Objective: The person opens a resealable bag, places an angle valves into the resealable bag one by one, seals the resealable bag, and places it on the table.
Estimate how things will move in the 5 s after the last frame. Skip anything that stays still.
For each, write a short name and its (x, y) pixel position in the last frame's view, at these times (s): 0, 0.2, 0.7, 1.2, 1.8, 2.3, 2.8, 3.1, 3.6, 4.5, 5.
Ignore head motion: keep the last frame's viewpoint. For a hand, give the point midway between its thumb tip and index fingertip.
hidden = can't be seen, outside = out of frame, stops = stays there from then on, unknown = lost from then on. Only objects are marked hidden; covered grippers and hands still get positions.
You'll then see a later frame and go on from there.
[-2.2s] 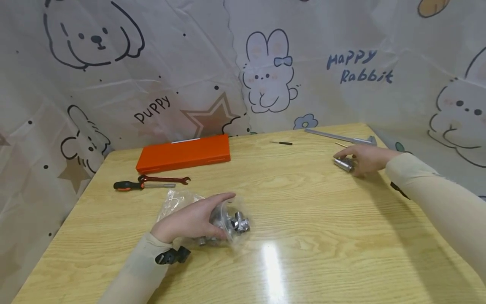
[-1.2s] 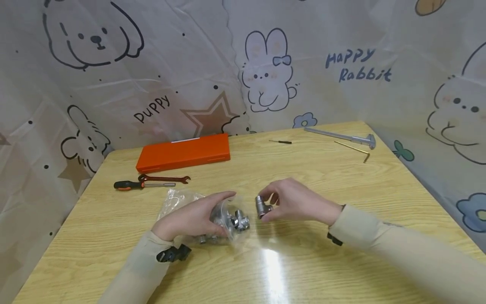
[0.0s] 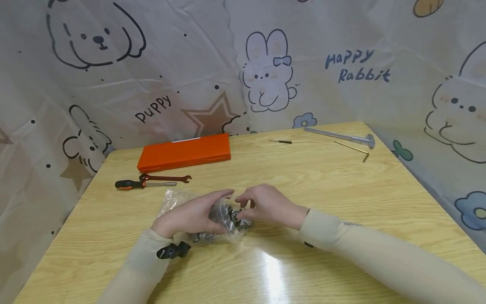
clear resealable bag: (213, 221) (214, 222) (213, 222) (214, 223) (220, 215) (243, 186) (251, 184) (251, 186) (256, 176) (259, 180) (259, 181)
left hand: (230, 208) (231, 208) (227, 199) (242, 199) (223, 167) (204, 148) (219, 153) (223, 155) (205, 149) (215, 156) (217, 157)
right hand: (236, 208) (244, 213) (236, 234) (237, 238) (264, 202) (288, 148) (280, 147) (272, 150) (285, 143) (289, 145) (291, 147)

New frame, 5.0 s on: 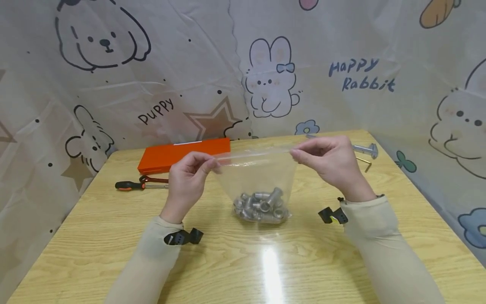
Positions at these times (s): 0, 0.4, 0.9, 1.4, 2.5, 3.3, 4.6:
clear resealable bag: (258, 187) (261, 193) (262, 203) (261, 204) (260, 203) (259, 198) (255, 198)
left hand: (216, 162) (229, 169) (241, 182) (245, 186) (238, 182) (229, 174) (219, 173)
right hand: (292, 154) (279, 155) (257, 179) (255, 184) (270, 178) (286, 170) (297, 166)

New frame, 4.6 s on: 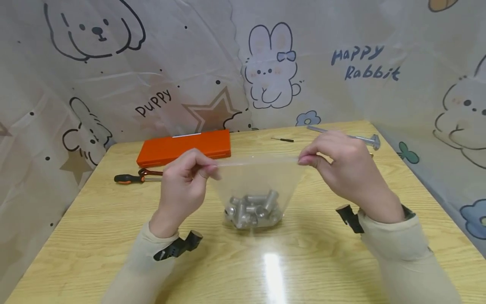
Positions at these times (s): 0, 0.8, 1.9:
clear resealable bag: (254, 193) (264, 203) (263, 196)
left hand: (218, 167) (240, 162) (236, 181)
right hand: (297, 160) (283, 158) (285, 179)

